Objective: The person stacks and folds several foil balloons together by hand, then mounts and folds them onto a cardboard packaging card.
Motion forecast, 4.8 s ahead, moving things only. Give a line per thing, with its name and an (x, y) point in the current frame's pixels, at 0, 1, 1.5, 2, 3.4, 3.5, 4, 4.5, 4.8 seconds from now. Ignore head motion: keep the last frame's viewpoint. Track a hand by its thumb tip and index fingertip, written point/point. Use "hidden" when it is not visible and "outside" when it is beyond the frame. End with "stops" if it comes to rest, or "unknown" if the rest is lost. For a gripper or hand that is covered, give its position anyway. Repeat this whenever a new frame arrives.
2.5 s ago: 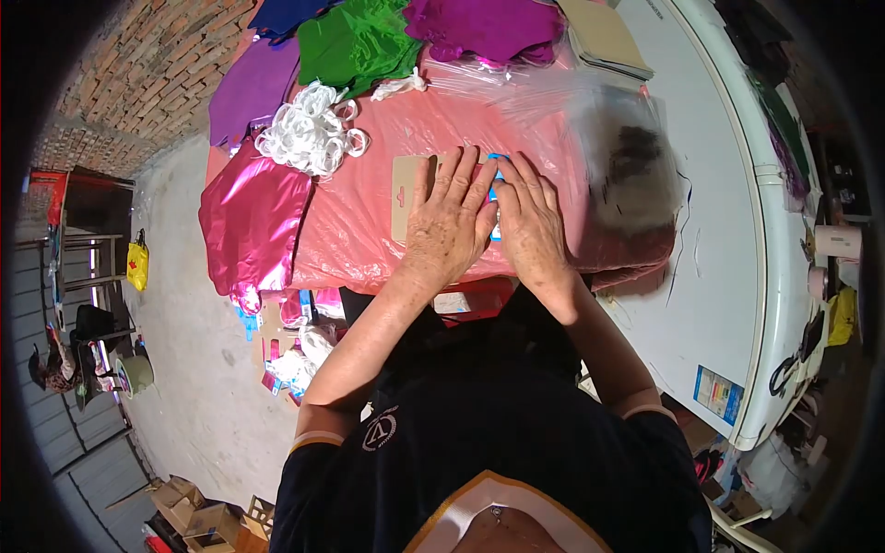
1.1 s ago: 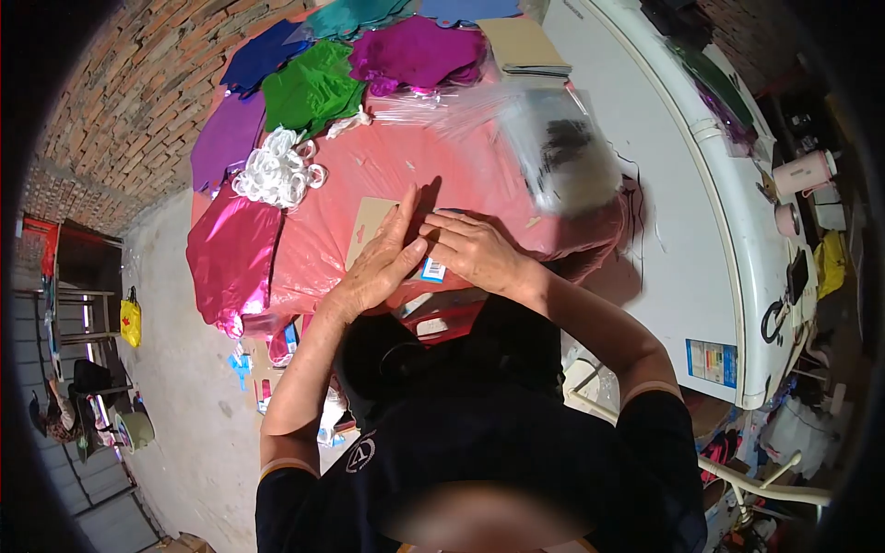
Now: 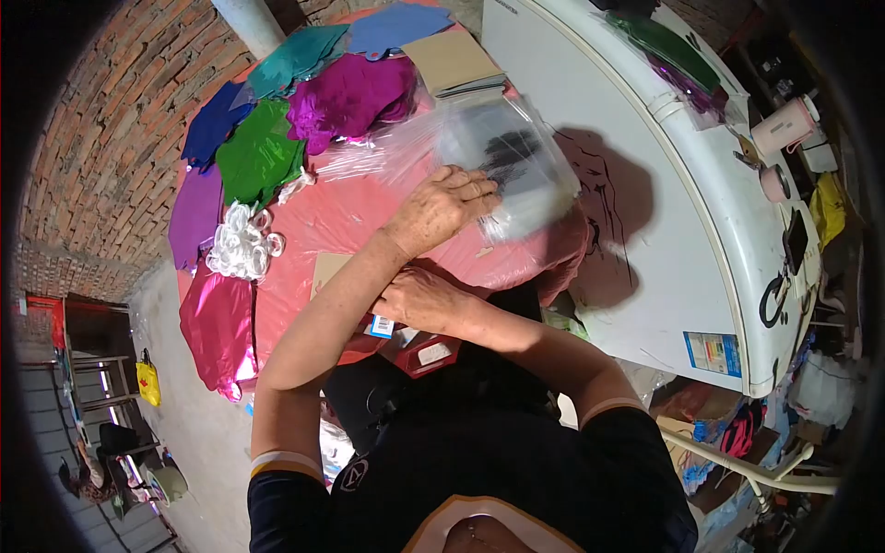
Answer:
cardboard card with folded pink foil balloons: (353, 293) (357, 311) (339, 303) (340, 301) (417, 274) (409, 316) (414, 317) (396, 312) (389, 306)
clear plastic bag with printed text: (509, 166) (352, 268) (358, 394) (385, 551) (346, 301) (352, 296) (344, 310) (337, 306) (337, 307)
left hand: (478, 210)/(494, 198) (302, 240)/(307, 240) outside outside (348, 283)/(347, 283) (352, 281)/(350, 278) (353, 293)/(355, 281) (346, 285)/(354, 251) (348, 292)/(347, 268)
right hand: (381, 310)/(381, 301) (377, 309)/(348, 295) (371, 335)/(343, 295) (372, 334)/(346, 293) (449, 295)/(436, 268) (439, 327)/(418, 312) (443, 323)/(415, 314) (428, 319)/(399, 306) (423, 315)/(394, 297)

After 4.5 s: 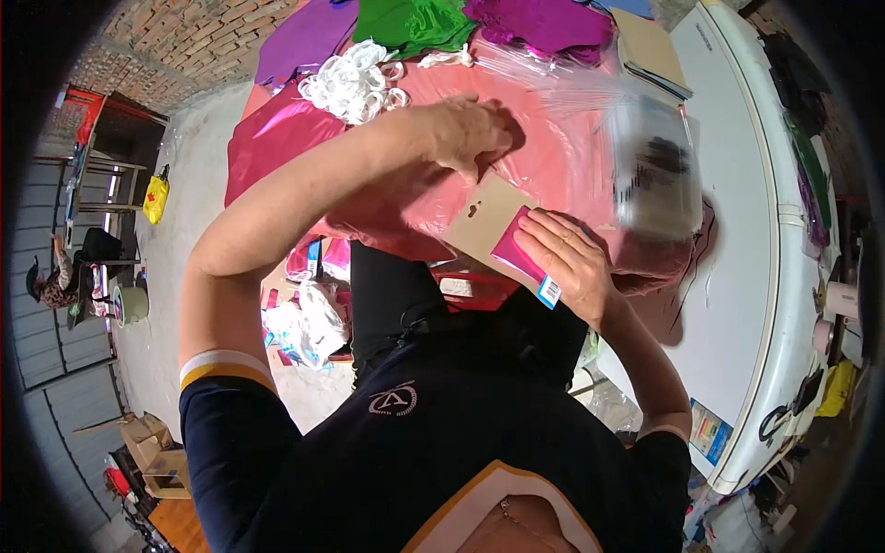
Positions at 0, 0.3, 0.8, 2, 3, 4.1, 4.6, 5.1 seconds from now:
cardboard card with folded pink foil balloons: (512, 236) (509, 227) (509, 216) (518, 254) (479, 222) (445, 208) (432, 174) (489, 209)
clear plastic bag with printed text: (436, 196) (435, 197) (435, 188) (435, 193) (433, 165) (428, 167) (418, 143) (455, 190)
left hand: (465, 181)/(489, 153) (460, 189)/(474, 164) (455, 214)/(456, 187) (449, 241)/(455, 230) (453, 226)/(460, 207) (317, 177)/(438, 111) (361, 209)/(452, 149) (405, 154)/(412, 152)
right hand: (539, 260)/(521, 233) (536, 255)/(524, 221) (539, 241)/(527, 206) (532, 284)/(515, 257) (496, 252)/(494, 236) (466, 229)/(444, 198) (456, 217)/(432, 177) (511, 250)/(488, 225)

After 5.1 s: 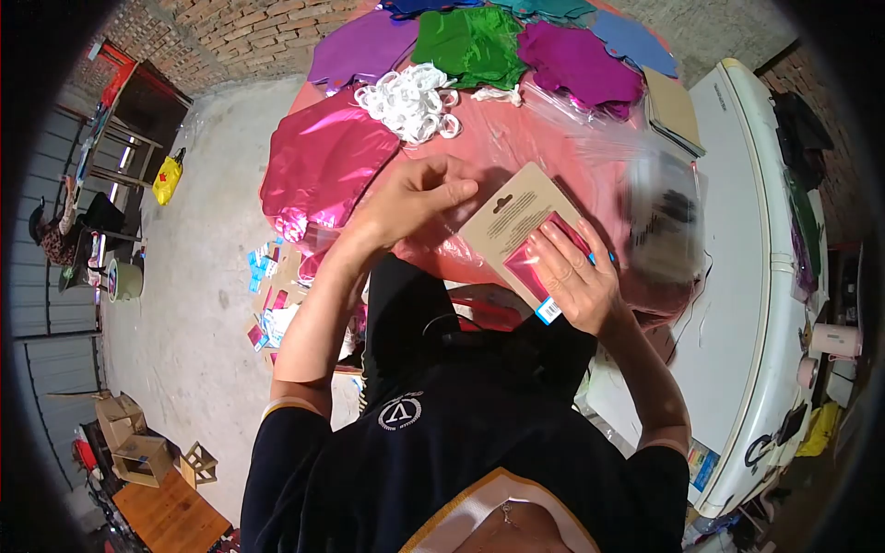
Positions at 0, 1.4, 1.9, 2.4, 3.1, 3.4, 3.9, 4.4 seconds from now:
cardboard card with folded pink foil balloons: (534, 238) (522, 213) (511, 178) (477, 153) (518, 157) (515, 147) (527, 149) (530, 153)
clear plastic bag with printed text: (509, 217) (516, 206) (508, 171) (476, 149) (518, 153) (516, 145) (528, 145) (531, 149)
left hand: (473, 178)/(473, 177) (408, 168)/(490, 170) (510, 215)/(512, 187) (457, 175)/(468, 171) (497, 194)/(500, 173) (494, 191)/(500, 178) (497, 189)/(498, 167) (502, 187)/(504, 178)
right hand: (548, 276)/(532, 252) (539, 252)/(530, 226) (514, 207)/(516, 175) (514, 224)/(533, 179) (546, 207)/(546, 212) (539, 200)/(540, 201) (529, 193)/(540, 189) (545, 190)/(545, 200)

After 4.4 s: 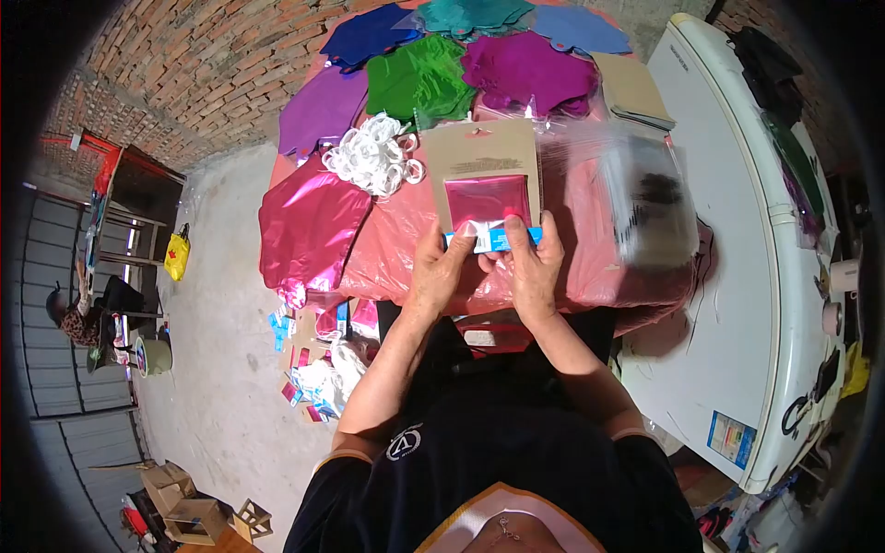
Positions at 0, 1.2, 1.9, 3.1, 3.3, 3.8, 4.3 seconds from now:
cardboard card with folded pink foil balloons: (485, 184) (462, 185) (481, 193) (497, 194) (490, 196) stops
clear plastic bag with printed text: (485, 180) (463, 182) (481, 190) (497, 191) (490, 193) (495, 197) (492, 200)
left hand: (467, 225)/(469, 214) (438, 215)/(455, 224) (451, 223)/(470, 230) (486, 243)/(471, 243) (479, 242)/(464, 247) (468, 238)/(463, 229) (457, 238)/(464, 233)
right hand: (506, 218)/(510, 227) (497, 248)/(495, 243) (513, 245)/(508, 239) (514, 228)/(519, 233) (524, 226)/(525, 229) (525, 240)/(535, 223) (522, 252)/(536, 224)

